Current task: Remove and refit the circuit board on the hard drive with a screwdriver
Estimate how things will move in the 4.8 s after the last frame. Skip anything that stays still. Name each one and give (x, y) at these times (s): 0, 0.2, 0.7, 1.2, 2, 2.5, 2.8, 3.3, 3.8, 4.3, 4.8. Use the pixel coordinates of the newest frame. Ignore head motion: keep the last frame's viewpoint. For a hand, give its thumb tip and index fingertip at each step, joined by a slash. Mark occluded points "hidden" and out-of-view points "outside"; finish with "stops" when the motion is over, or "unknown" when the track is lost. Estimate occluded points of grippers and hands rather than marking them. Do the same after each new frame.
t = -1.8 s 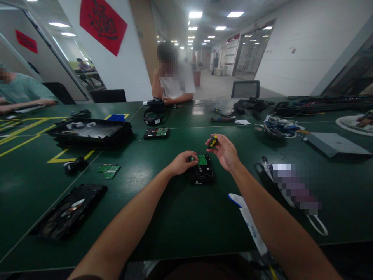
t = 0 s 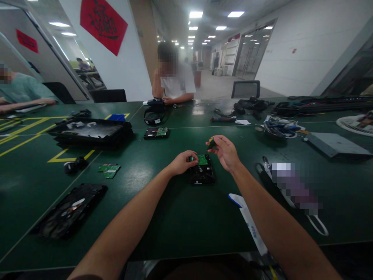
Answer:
yellow and black screwdriver: (212, 144) (213, 142) (212, 143) (212, 144) (213, 144) (213, 143) (213, 143) (214, 143) (217, 143) (212, 152) (212, 157)
right hand: (215, 138)/(213, 138) (218, 136)/(214, 136) (217, 136)/(214, 137) (216, 137)/(214, 139) (214, 138)/(212, 138) (217, 137)/(212, 137) (218, 136)/(212, 137) (219, 136)/(213, 136) (221, 134)/(219, 136) (206, 154)/(210, 153) (206, 162)/(211, 160)

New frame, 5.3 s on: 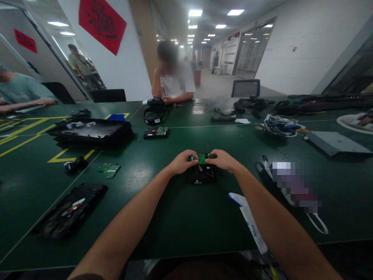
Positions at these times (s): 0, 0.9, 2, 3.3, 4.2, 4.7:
yellow and black screwdriver: (211, 156) (214, 142) (212, 143) stops
right hand: (206, 160)/(210, 159) (220, 135)/(215, 134) (216, 137)/(212, 136) (219, 136)/(214, 135) (213, 139)/(212, 133) (215, 137)/(210, 133)

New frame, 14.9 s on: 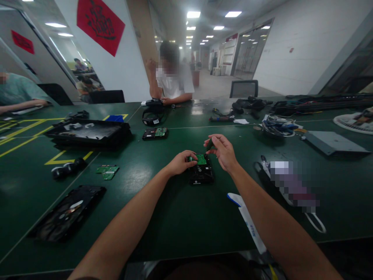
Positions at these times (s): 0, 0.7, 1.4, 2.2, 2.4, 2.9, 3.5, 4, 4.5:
left hand: (196, 163)/(197, 160) (196, 163)/(197, 160) (196, 163)/(197, 160) (196, 163)/(197, 160) (196, 163)/(197, 160) (196, 163)/(197, 160) (196, 163)/(197, 160) (196, 163)/(194, 161) (196, 163)/(188, 162)

